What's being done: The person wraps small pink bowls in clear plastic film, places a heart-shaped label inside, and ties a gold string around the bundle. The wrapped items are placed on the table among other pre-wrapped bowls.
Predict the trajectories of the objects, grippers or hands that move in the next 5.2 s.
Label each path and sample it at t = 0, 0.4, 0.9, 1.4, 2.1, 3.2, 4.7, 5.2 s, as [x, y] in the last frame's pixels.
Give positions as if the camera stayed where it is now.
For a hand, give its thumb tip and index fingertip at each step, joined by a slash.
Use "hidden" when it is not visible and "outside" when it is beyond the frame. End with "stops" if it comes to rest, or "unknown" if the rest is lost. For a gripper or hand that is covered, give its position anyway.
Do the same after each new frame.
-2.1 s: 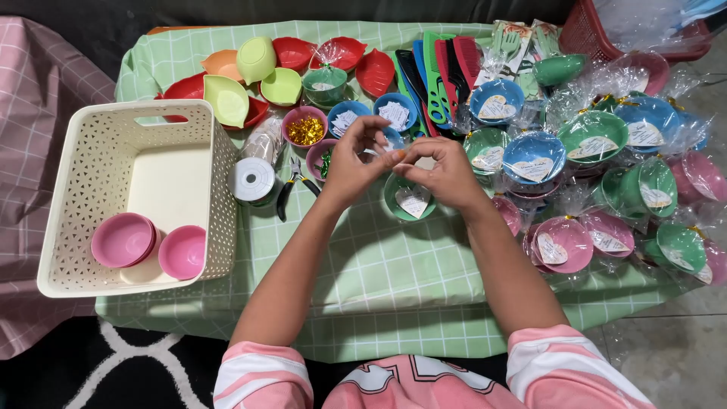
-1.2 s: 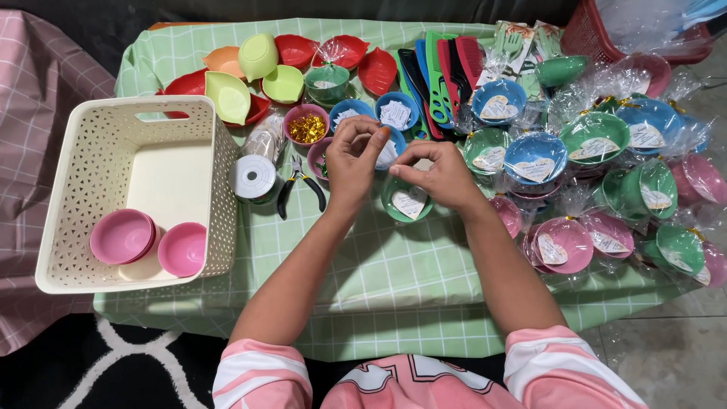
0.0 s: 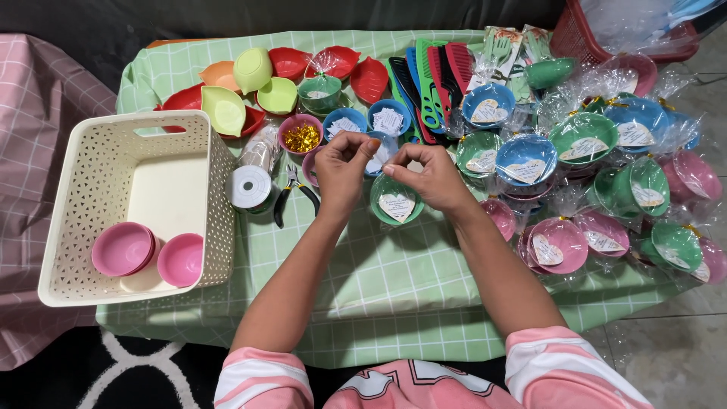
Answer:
green bowl wrapped in clear plastic with heart label: [396, 199] [397, 186] [389, 158] [439, 163] [639, 113] stops
clear plastic bag: hidden hidden hidden hidden hidden [696, 4] [355, 163] [367, 138]
left hand: [380, 137]/[375, 142] [366, 132]/[375, 120] [377, 139]/[386, 131] [395, 162]/[407, 139] [416, 175]/[421, 159] [414, 171]/[419, 162] [305, 121]/[305, 117] [370, 163]/[359, 145]
right hand: [382, 172]/[388, 175] [388, 157]/[389, 153] [413, 134]/[415, 113] [464, 158]/[471, 152] [673, 103]/[676, 99] outside [400, 124]/[400, 125] [410, 122]/[409, 122]

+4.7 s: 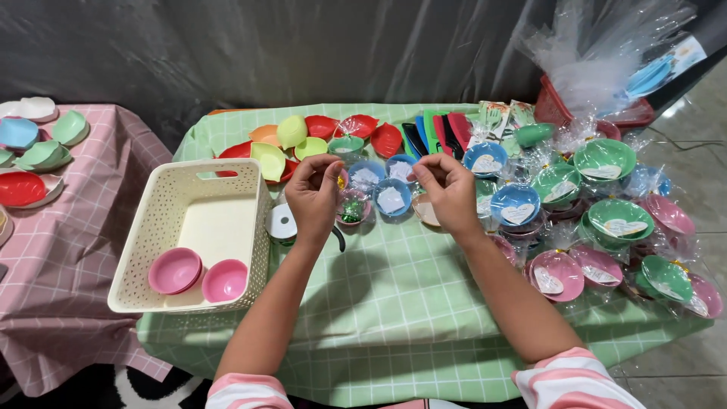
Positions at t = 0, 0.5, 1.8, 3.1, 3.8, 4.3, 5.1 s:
clear plastic bag: [378, 195] [385, 181] [375, 195] [386, 220] [382, 234] [389, 245] [389, 238]
left hand: [341, 162]/[341, 160] [388, 201]/[378, 188] [364, 189]/[347, 181] [372, 198]/[364, 166] [374, 198]/[364, 198] [379, 203]/[378, 214] [163, 260]/[180, 254]
right hand: [414, 166]/[413, 167] [421, 167]/[420, 167] [387, 209]/[391, 160] [404, 178]/[399, 176] [391, 191]/[389, 187] [395, 199]/[400, 203] [395, 190]/[398, 198]

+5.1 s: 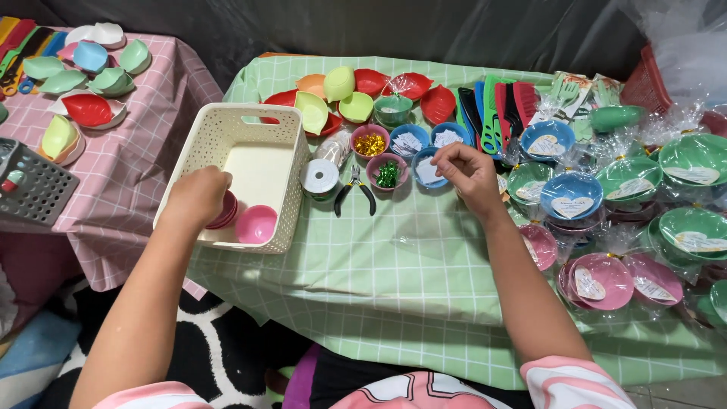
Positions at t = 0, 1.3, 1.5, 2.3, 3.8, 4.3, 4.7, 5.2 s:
small pink bowl: [220, 209] [421, 132] [425, 139] [430, 145] [431, 144] [432, 149] [438, 157] [436, 152]
heart-shaped paper label: hidden [496, 180] [496, 180] hidden [491, 181] [481, 140] [445, 143] [433, 150]
left hand: [205, 195]/[221, 192] [399, 130]/[405, 105] [403, 138]/[407, 106] [411, 145]/[416, 126] [410, 151]/[414, 125] [414, 156]/[419, 129] [422, 163]/[428, 137] [421, 160]/[425, 133]
right hand: [438, 160]/[440, 170] [424, 171]/[422, 176] [425, 171]/[424, 175] [439, 151]/[450, 126] [495, 195]/[491, 166] [493, 137]/[490, 135] [459, 144]/[456, 140] [446, 150]/[447, 142]

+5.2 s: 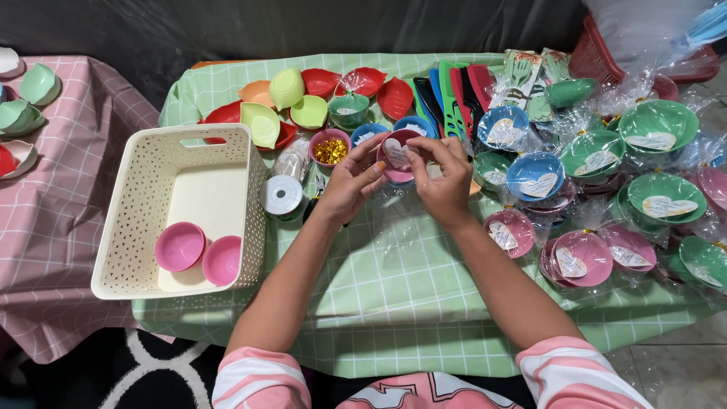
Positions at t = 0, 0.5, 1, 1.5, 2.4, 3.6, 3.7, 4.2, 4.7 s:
clear plastic bag: [399, 212] [403, 211] [413, 217] [404, 208] [405, 212] [398, 181] [397, 178] [385, 167] [387, 181]
small pink bowl: [400, 157] [399, 153] [403, 170] [403, 171] [404, 208] [391, 181] [389, 180] [379, 171] [388, 195]
heart-shaped paper label: [396, 153] [397, 153] [401, 166] [402, 167] [403, 202] [392, 175] [390, 174] [377, 167] [387, 192]
left hand: [385, 165]/[384, 134] [377, 158]/[381, 133] [384, 166]/[391, 141] [381, 162]/[389, 144] [390, 167]/[382, 168] [432, 209]/[382, 141] [411, 194]/[378, 142] [406, 186]/[364, 140] [379, 154]/[377, 144]
right hand: [409, 151]/[409, 143] [424, 146]/[423, 115] [416, 149]/[414, 144] [417, 146]/[419, 150] [406, 159]/[406, 169] [409, 158]/[420, 160] [406, 162]/[421, 160] [406, 170]/[414, 132] [396, 181]/[387, 161]

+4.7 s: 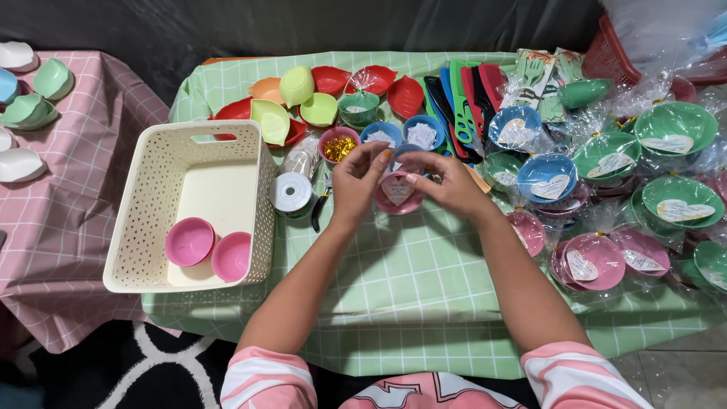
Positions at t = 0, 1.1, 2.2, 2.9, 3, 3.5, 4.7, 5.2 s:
small pink bowl: [398, 193] [404, 204] [402, 189] [399, 184] [401, 184] [402, 198] [395, 210] [402, 200]
heart-shaped paper label: [396, 190] [402, 200] [401, 187] [400, 181] [401, 182] [402, 194] [392, 205] [401, 193]
left hand: [390, 152]/[387, 142] [386, 151]/[361, 118] [409, 157]/[402, 144] [405, 158]/[401, 150] [406, 159]/[405, 153] [408, 164]/[406, 158] [394, 153]/[387, 137] [412, 170]/[408, 158]
right hand: [406, 179]/[397, 159] [405, 187]/[395, 168] [405, 168]/[399, 163] [416, 160]/[400, 156] [416, 158]/[403, 150] [418, 156]/[406, 170] [395, 183]/[402, 198] [413, 171]/[412, 182]

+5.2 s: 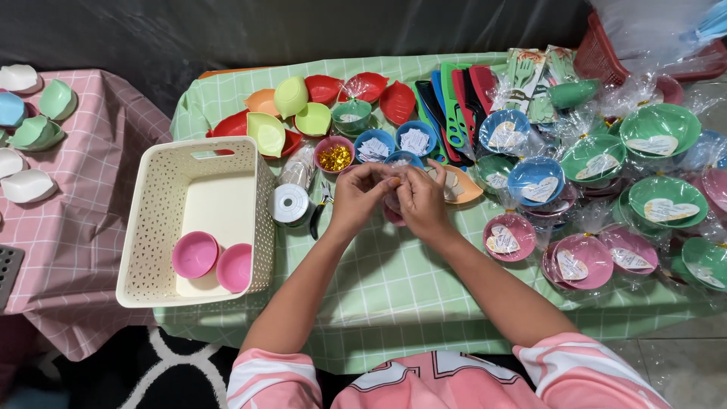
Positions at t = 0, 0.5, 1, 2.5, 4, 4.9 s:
clear plastic bag: [394, 187] [393, 189] [394, 185] [408, 180] stops
left hand: [401, 181]/[397, 169] [393, 172]/[391, 167] [393, 180]/[389, 162] [322, 159]/[331, 155] [326, 156]/[335, 142] [324, 148]/[324, 132]

